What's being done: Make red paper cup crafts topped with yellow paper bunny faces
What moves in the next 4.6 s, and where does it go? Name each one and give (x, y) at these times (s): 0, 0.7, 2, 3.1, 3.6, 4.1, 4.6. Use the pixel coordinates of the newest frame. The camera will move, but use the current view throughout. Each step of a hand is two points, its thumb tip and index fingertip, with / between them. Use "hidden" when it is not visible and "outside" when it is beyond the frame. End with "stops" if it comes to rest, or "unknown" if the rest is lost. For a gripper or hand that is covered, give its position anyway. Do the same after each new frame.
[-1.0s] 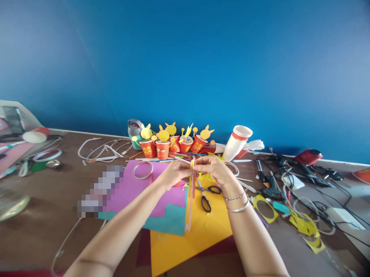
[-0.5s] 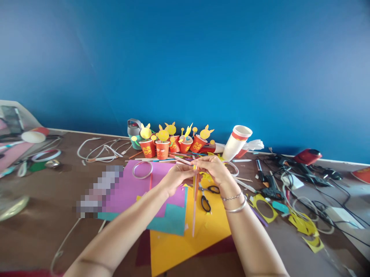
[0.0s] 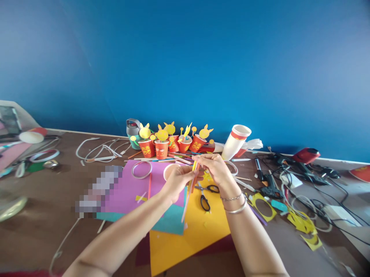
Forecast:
bundle of straws with yellow paper strip: (191, 183) (193, 187) (192, 172) (192, 174) stops
right hand: (193, 157)/(197, 166) (216, 175)/(218, 179) (212, 166)/(207, 167) (212, 174)/(206, 177) (212, 175)/(205, 178) (209, 174)/(202, 176) (209, 173)/(202, 177)

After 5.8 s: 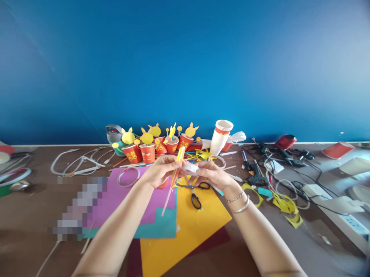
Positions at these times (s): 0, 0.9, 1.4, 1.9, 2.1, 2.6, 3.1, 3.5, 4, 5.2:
bundle of straws with yellow paper strip: (175, 175) (177, 177) (179, 177) (181, 176) (180, 174) (179, 176) (179, 175) stops
left hand: (183, 164)/(185, 164) (187, 172)/(191, 172) (187, 175)/(189, 178) (187, 173)/(189, 176) (185, 172)/(188, 173) (183, 170)/(186, 171) (182, 169)/(185, 171) (185, 171)/(188, 171) (187, 172)/(189, 171) (184, 168)/(187, 169)
right hand: (194, 172)/(189, 174) (196, 174)/(194, 177) (197, 164)/(202, 173) (196, 166)/(198, 173) (197, 167)/(200, 174) (199, 170)/(196, 172) (199, 166)/(198, 175) (196, 168)/(196, 175) (196, 166)/(195, 173) (196, 167)/(197, 170)

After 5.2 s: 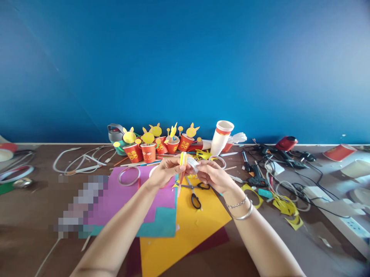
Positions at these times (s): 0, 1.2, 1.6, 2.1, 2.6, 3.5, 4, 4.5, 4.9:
left hand: (185, 167)/(187, 168) (186, 168)/(189, 167) (186, 166)/(189, 166) (187, 167)/(189, 166) (182, 164)/(185, 165) (180, 156)/(181, 158) (183, 159)/(185, 160) (184, 158)/(185, 159) (185, 160)/(187, 161)
right hand: (196, 167)/(197, 170) (197, 165)/(199, 170) (196, 168)/(195, 169) (196, 170)/(196, 171) (197, 165)/(196, 166) (202, 162)/(200, 150) (196, 161)/(196, 160) (197, 161)/(197, 162) (204, 162)/(202, 163)

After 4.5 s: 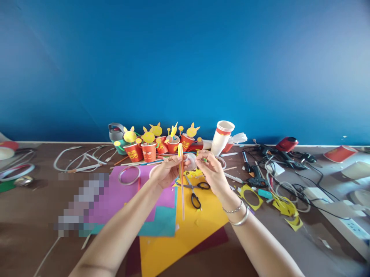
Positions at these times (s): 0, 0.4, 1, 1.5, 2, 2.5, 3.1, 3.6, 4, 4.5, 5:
bundle of straws with yellow paper strip: (182, 174) (180, 178) (178, 178) (181, 166) (182, 165) (183, 166) (190, 170) (188, 173) (184, 179) (183, 174) (183, 171)
small roll of clear tape: (190, 162) (193, 163) (194, 172) (197, 176) (197, 177) (199, 178) (201, 178) (201, 178) (203, 179) (205, 175) (208, 177)
left hand: (184, 158)/(186, 159) (186, 160)/(187, 161) (196, 168)/(193, 174) (193, 169)/(190, 178) (188, 169)/(189, 175) (193, 169)/(191, 175) (193, 171)/(194, 176) (198, 174)/(194, 181) (201, 176)/(199, 180) (197, 169)/(197, 175) (193, 167)/(192, 173)
right hand: (197, 161)/(197, 161) (204, 162)/(202, 163) (199, 161)/(200, 152) (199, 163)/(199, 154) (197, 164)/(198, 154) (198, 165)/(198, 152) (198, 164)/(201, 150) (197, 165)/(196, 166) (196, 166)/(194, 164) (196, 168)/(194, 163) (202, 167)/(201, 171)

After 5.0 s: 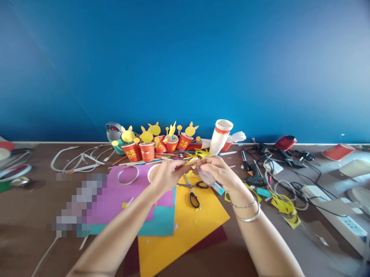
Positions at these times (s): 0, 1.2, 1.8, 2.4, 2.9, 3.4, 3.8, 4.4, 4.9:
bundle of straws with yellow paper strip: (181, 170) (181, 176) (183, 176) (178, 177) (182, 183) (183, 183) (183, 183) (182, 176) (179, 177)
small roll of clear tape: (206, 176) (203, 174) (202, 179) (195, 168) (191, 171) (189, 167) (186, 165) (190, 161) (191, 163)
left hand: (191, 166)/(190, 173) (196, 170)/(194, 177) (199, 174)/(195, 182) (194, 171)/(194, 172) (195, 186)/(194, 190) (194, 188)/(189, 193) (196, 188)/(188, 191) (198, 176)/(192, 183) (199, 180)/(193, 188)
right hand: (200, 167)/(199, 170) (192, 161)/(195, 166) (192, 164)/(195, 169) (199, 165)/(196, 162) (191, 169)/(189, 175) (190, 167)/(186, 165) (187, 167)/(185, 166) (191, 161)/(190, 164) (191, 159)/(191, 167)

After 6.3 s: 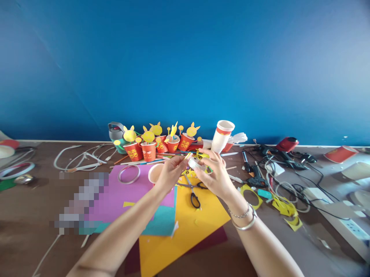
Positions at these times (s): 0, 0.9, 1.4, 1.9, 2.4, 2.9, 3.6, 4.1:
bundle of straws with yellow paper strip: (178, 166) (180, 171) (182, 178) (187, 180) (183, 178) (181, 180) (177, 182) (181, 183)
left hand: (190, 158)/(192, 162) (191, 159)/(191, 164) (192, 160)/(192, 163) (193, 163)/(192, 163) (192, 162)/(193, 164) (188, 165)/(191, 161) (185, 165)/(186, 165) (190, 162)/(187, 167)
right hand: (195, 168)/(196, 170) (190, 171)/(196, 173) (194, 168)/(199, 172) (196, 167)/(196, 169) (193, 167)/(198, 171) (189, 175)/(197, 171) (196, 175)/(203, 177) (196, 172)/(201, 173)

